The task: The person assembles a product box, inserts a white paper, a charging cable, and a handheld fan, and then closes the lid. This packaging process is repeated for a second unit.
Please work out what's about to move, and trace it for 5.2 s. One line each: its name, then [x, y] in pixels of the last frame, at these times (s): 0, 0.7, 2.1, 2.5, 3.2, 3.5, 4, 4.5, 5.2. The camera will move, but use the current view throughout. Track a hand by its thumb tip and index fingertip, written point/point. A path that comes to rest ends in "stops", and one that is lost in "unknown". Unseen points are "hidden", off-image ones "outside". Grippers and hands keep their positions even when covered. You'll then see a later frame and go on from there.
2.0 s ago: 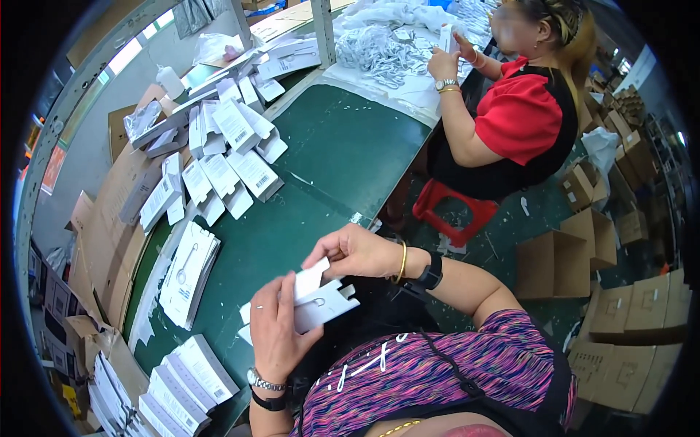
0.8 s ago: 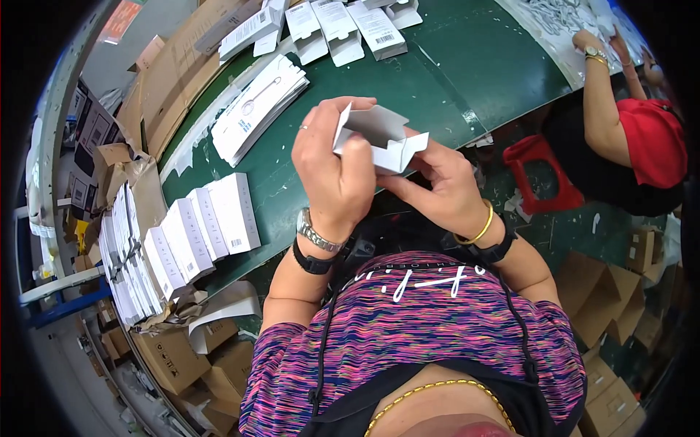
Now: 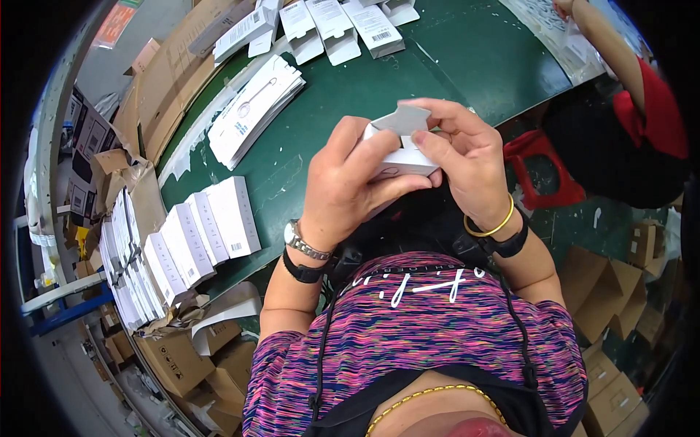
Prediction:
white product box: [400, 151] [391, 180] [414, 141] [422, 99] [360, 112] [359, 113] [362, 111] [359, 114] [365, 115]
left hand: [419, 187]/[394, 134] [406, 209]/[387, 131] [430, 220]/[421, 191] [391, 170]/[391, 142] [352, 153]/[325, 109] stops
right hand: [423, 130]/[407, 120] [405, 177]/[390, 157] [426, 134]/[402, 124] [427, 123]/[423, 105] [458, 74]/[457, 69] [521, 23]/[537, 23] [527, 27]/[537, 20] [524, 24]/[530, 20] [471, 75]/[466, 70]

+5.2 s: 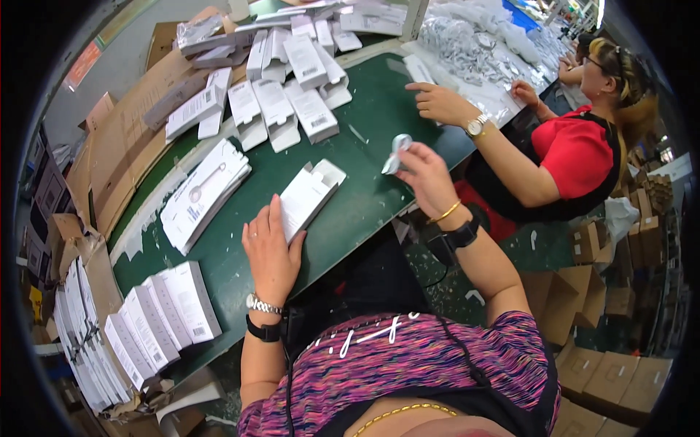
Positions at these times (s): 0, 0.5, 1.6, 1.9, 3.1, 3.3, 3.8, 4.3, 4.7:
white product box: [306, 199] [311, 220] [312, 207] hidden hidden [312, 207] stops
coiled white charging cable: [397, 153] [398, 155] [474, 127] [473, 127] [477, 123] [502, 121] [457, 120] [447, 139] [438, 110]
left hand: [297, 234]/[274, 197] [294, 253]/[279, 212] [301, 242]/[280, 201] unknown
right hand: [398, 150]/[394, 145] [405, 159]/[401, 151] [461, 116]/[461, 129] [459, 118]/[460, 130] [457, 119]/[453, 123] [484, 111]/[480, 116] [440, 123]/[442, 123] [435, 143]/[437, 136] [427, 114]/[432, 108]

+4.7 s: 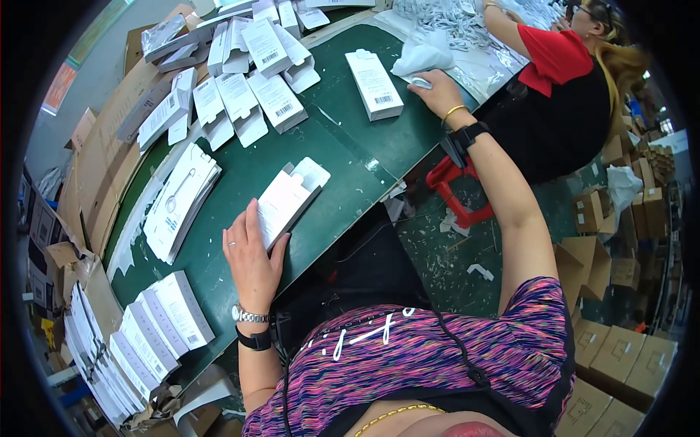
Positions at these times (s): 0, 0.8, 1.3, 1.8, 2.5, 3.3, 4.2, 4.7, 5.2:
white product box: [285, 203] [289, 208] [305, 223] [313, 222] [288, 216] [288, 242] [300, 239] [292, 242] [294, 232]
coiled white charging cable: [420, 82] [437, 85] [344, 184] hidden hidden hidden hidden hidden hidden
handheld fan in white wrapping: [424, 54] [424, 54] [424, 54] [424, 54] [427, 65] [358, 186] [330, 204] [339, 216] [323, 202]
left hand: [282, 236]/[253, 201] [286, 239]/[259, 203] [300, 250]/[276, 211] [313, 256]/[287, 213] [288, 250]/[259, 215] [289, 275]/[263, 232] [296, 266]/[278, 225] [292, 266]/[270, 226] [291, 259]/[269, 221]
right hand: [407, 87]/[413, 80] [422, 86]/[426, 89] [354, 192]/[347, 176] [338, 185]/[336, 178] [426, 55]/[453, 47] [384, 137]/[373, 144] [350, 187]/[348, 163] [358, 204]/[359, 196] [358, 200]/[355, 178]

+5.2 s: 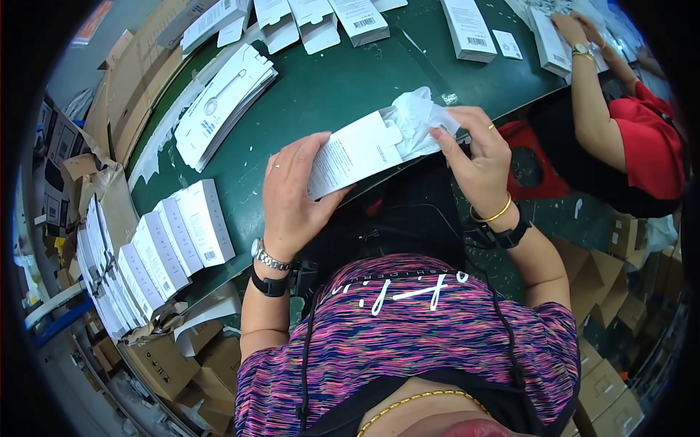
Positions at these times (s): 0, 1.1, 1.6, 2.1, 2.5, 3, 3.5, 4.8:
white product box: [353, 154] [341, 156] [351, 167] [343, 188] [335, 193] [352, 197] [317, 210] [321, 210]
handheld fan in white wrapping: [420, 122] [422, 120] [414, 139] [414, 172] [419, 172] [425, 181] [456, 203] [414, 190]
left hand: [342, 183]/[328, 136] [336, 199]/[321, 140] [343, 201]/[330, 146] [342, 227]/[331, 167] [335, 230]/[323, 174] [355, 243]/[345, 170] [319, 241]/[315, 173] [319, 252]/[325, 182]
right hand: [436, 136]/[438, 112] [437, 133]/[428, 131] [417, 144]/[405, 136] [431, 205]/[407, 155] [463, 179]/[453, 156] [429, 201]/[419, 170] [483, 223]/[480, 166] [431, 234]/[422, 193]

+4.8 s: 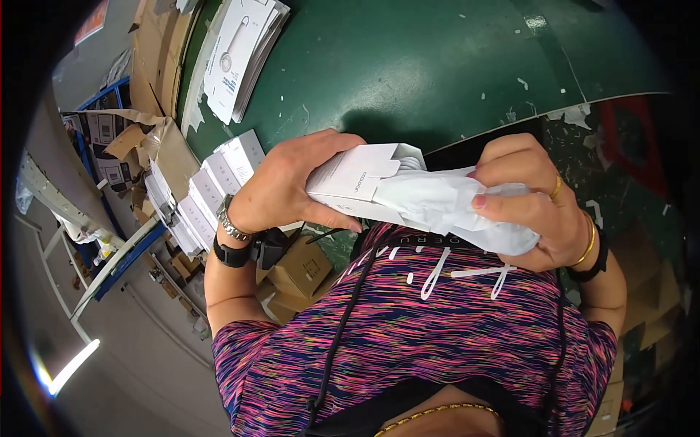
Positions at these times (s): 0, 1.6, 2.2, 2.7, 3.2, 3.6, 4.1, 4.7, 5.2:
white product box: [359, 180] [369, 176] [379, 181] [379, 86] [392, 61] [388, 91] [387, 129] [400, 123] [412, 133]
handheld fan in white wrapping: [459, 208] [446, 202] [447, 197] [373, 76] [387, 53] [392, 71] [418, 93] [433, 88] [452, 107]
small white paper leaflet: hidden hidden hidden hidden hidden hidden [470, 143] [434, 148] [445, 154]
left hand: [355, 227]/[364, 145] [383, 192]/[368, 140] [387, 195]/[382, 147] [406, 133]/[334, 74] [430, 99]/[338, 35] [408, 118]/[336, 73] [411, 135]/[362, 93] [415, 135]/[367, 94] [422, 140]/[384, 98]
right hand: [482, 242]/[473, 206] [466, 219]/[455, 209] [472, 205]/[471, 199] [546, 56]/[555, 31] unknown

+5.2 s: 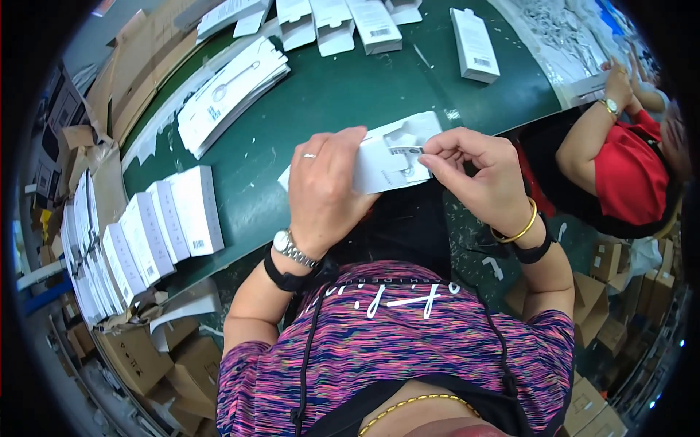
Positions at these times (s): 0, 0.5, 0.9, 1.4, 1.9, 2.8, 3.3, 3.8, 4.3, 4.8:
white product box: [372, 162] [374, 162] [377, 160] [362, 108] [406, 109] [408, 129] stops
handheld fan in white wrapping: [400, 142] [405, 142] [409, 142] [359, 105] [403, 100] hidden hidden hidden hidden hidden
left hand: [373, 173]/[364, 131] [380, 174]/[370, 131] [384, 171]/[374, 129] [401, 142]/[353, 89] [365, 94]/[389, 73] [376, 119]/[410, 93] [380, 142]/[392, 124] [388, 147]/[398, 128] [391, 148]/[394, 121] [395, 153]/[396, 124]
right hand: [425, 160]/[426, 150] [421, 159]/[417, 142] [419, 167]/[413, 156] [451, 117]/[446, 88] [442, 101]/[422, 88] [436, 147]/[432, 120] [441, 147]/[432, 125] [438, 161]/[428, 139] [414, 148]/[423, 141] [416, 149]/[445, 125]

